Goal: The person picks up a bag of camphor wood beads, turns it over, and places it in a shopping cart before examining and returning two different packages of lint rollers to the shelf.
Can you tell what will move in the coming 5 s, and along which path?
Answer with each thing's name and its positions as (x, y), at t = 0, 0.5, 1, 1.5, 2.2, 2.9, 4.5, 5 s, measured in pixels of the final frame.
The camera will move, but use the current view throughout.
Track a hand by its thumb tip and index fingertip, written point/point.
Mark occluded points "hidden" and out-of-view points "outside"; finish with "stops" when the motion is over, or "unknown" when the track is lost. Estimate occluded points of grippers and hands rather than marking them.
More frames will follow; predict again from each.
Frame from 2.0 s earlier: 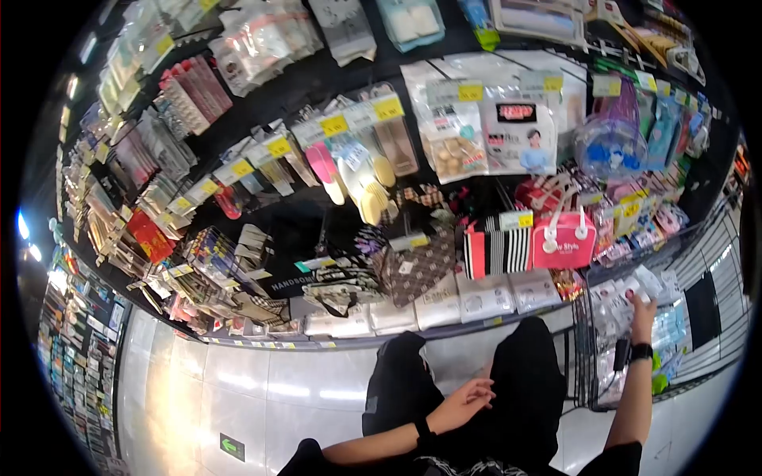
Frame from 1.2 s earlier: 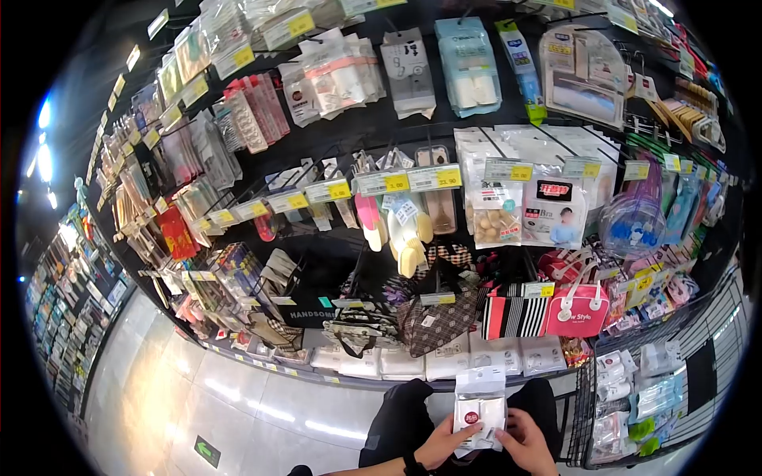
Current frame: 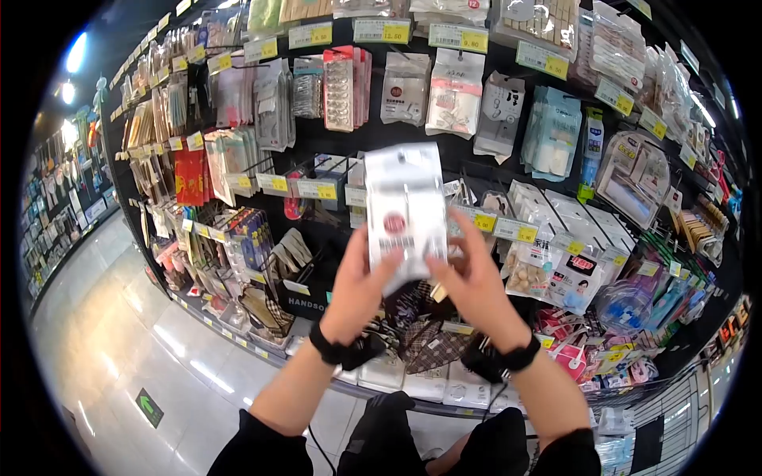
white lint roller refill pack with red logo: (405, 217) (381, 81) (384, 78) (378, 77) (381, 81) (392, 91) hidden (392, 95)
left hand: (399, 251)/(387, 222) (370, 96)/(373, 88) (370, 84)/(377, 81) (363, 77)/(368, 83) (367, 82)/(370, 85) (377, 95)/(369, 98) unknown
right hand: (430, 261)/(452, 212) (395, 107)/(419, 80) (393, 96)/(414, 78) (389, 94)/(412, 80) (388, 77)/(409, 57) (398, 131)/(421, 89) unknown

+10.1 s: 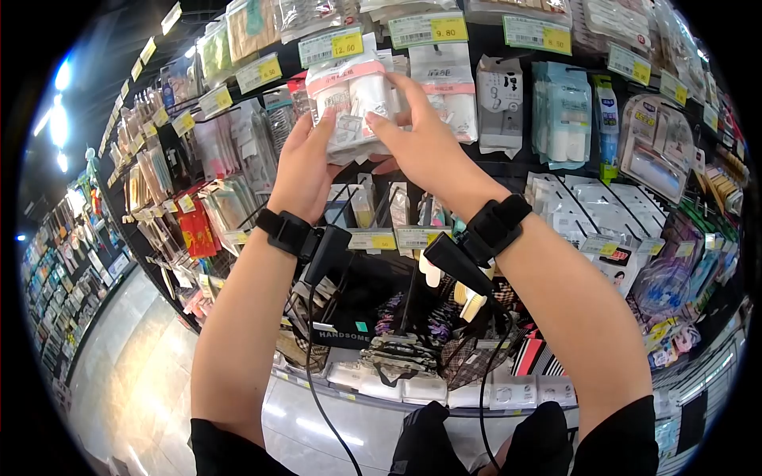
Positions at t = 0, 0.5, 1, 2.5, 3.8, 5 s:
lint roller refill pack with pink stripe: (351, 104) (357, 109) (369, 102) hidden hidden hidden
white lint roller refill pack with red logo: (624, 425) (624, 425) (624, 425) (624, 425) (643, 413) (528, 450)
left hand: (326, 111)/(343, 104) (330, 114)/(346, 110) (352, 107)/(358, 111) (518, 464)/(520, 446) outside/(532, 464) (516, 465)/(517, 457)
right hand: (371, 121)/(388, 86) (374, 122)/(392, 94) (381, 119)/(398, 94) (654, 431)/(657, 430) (649, 416)/(653, 416) (540, 473)/(545, 457)

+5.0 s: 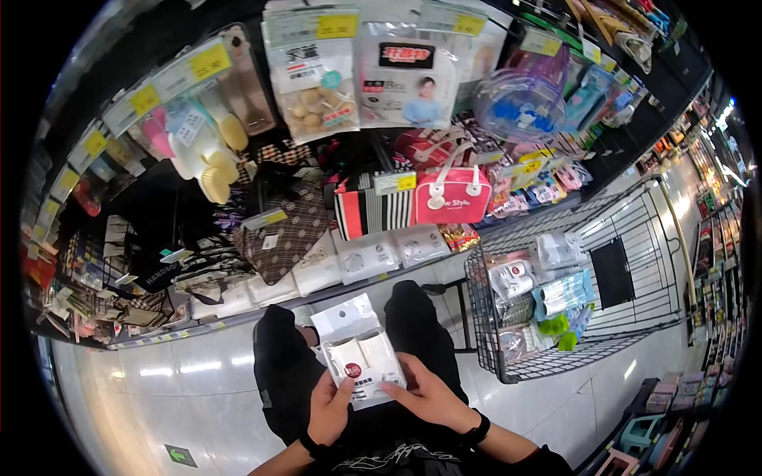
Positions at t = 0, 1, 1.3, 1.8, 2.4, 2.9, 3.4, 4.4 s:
white lint roller refill pack with red logo: (360, 353) (337, 350) (334, 350) (338, 353) (342, 352) (108, 250) hidden hidden
left hand: (349, 379)/(352, 364) (351, 398)/(333, 366) (350, 401)/(331, 369) (351, 402)/(334, 367) (348, 398)/(336, 363) (119, 321)/(102, 274) unknown
right hand: (386, 388)/(392, 358) (363, 384)/(365, 358) (360, 387)/(362, 359) (363, 392)/(364, 360) (367, 392)/(367, 356) (132, 342)/(116, 223) unknown

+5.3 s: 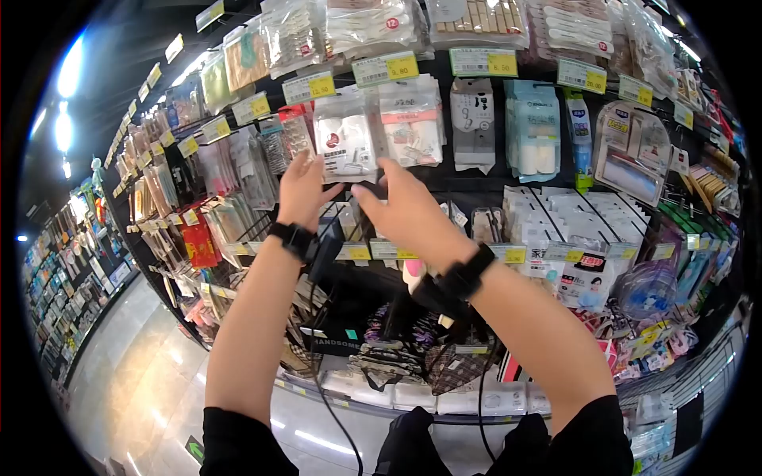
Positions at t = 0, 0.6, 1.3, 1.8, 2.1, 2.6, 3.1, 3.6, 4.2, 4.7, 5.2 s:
white lint roller refill pack with red logo: (614, 426) (614, 426) (614, 426) (612, 426) (639, 418) (561, 451) (542, 449) (532, 449) (479, 394) (379, 248) (331, 146)
left hand: (320, 157)/(313, 152) (437, 449)/(435, 430) (511, 475)/(516, 460) outside/(512, 463) outside/(510, 468) (530, 467)/(533, 458) (517, 463)/(522, 462) (516, 471)/(516, 460) (469, 426)/(467, 407) (367, 284)/(365, 262) (316, 167)/(326, 159)
right hand: (362, 194)/(382, 177) (617, 436)/(626, 425) (622, 430)/(618, 438) (615, 426)/(612, 433) (640, 422)/(636, 424) (567, 461)/(566, 450) (545, 465)/(548, 450) (535, 466)/(539, 450) (490, 432)/(495, 408) (407, 295)/(412, 265) (349, 169)/(362, 163)

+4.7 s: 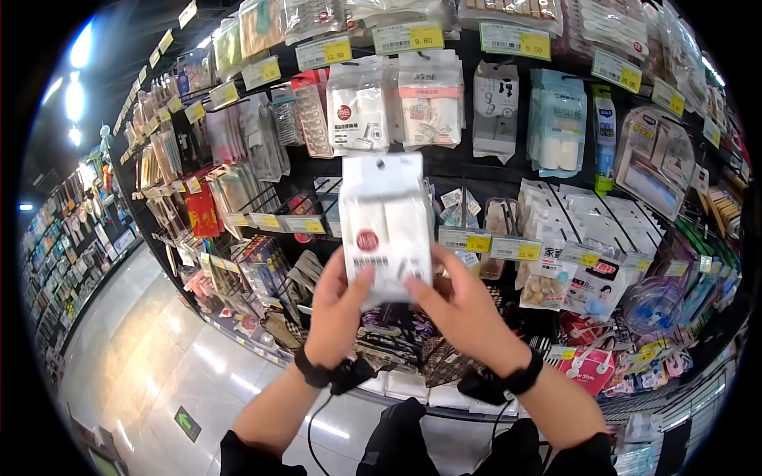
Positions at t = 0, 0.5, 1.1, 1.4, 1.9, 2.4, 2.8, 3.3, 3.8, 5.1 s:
white lint roller refill pack with red logo: (386, 228) (343, 114) (338, 111) (344, 101) (345, 107) (350, 110) (348, 117) stops
light blue lint roller pack: (633, 462) (633, 462) (633, 462) (633, 462) (633, 462) (633, 462) (633, 462) (633, 462) (633, 462) (640, 439)
left hand: (368, 267)/(369, 243) (324, 136)/(336, 129) (321, 136)/(330, 125) (322, 120)/(331, 113) (325, 127)/(335, 123) (331, 126)/(342, 126) (326, 144)/(321, 133) (391, 414)/(389, 390) (484, 475)/(490, 461) outside/(500, 475)
right hand: (411, 283)/(420, 250) (360, 140)/(374, 136) (355, 141)/(368, 131) (352, 127)/(373, 117) (356, 128)/(375, 127) (359, 132)/(379, 136) (358, 167)/(388, 148) (586, 425)/(602, 400) (626, 475)/(633, 474) (628, 458)/(638, 447)

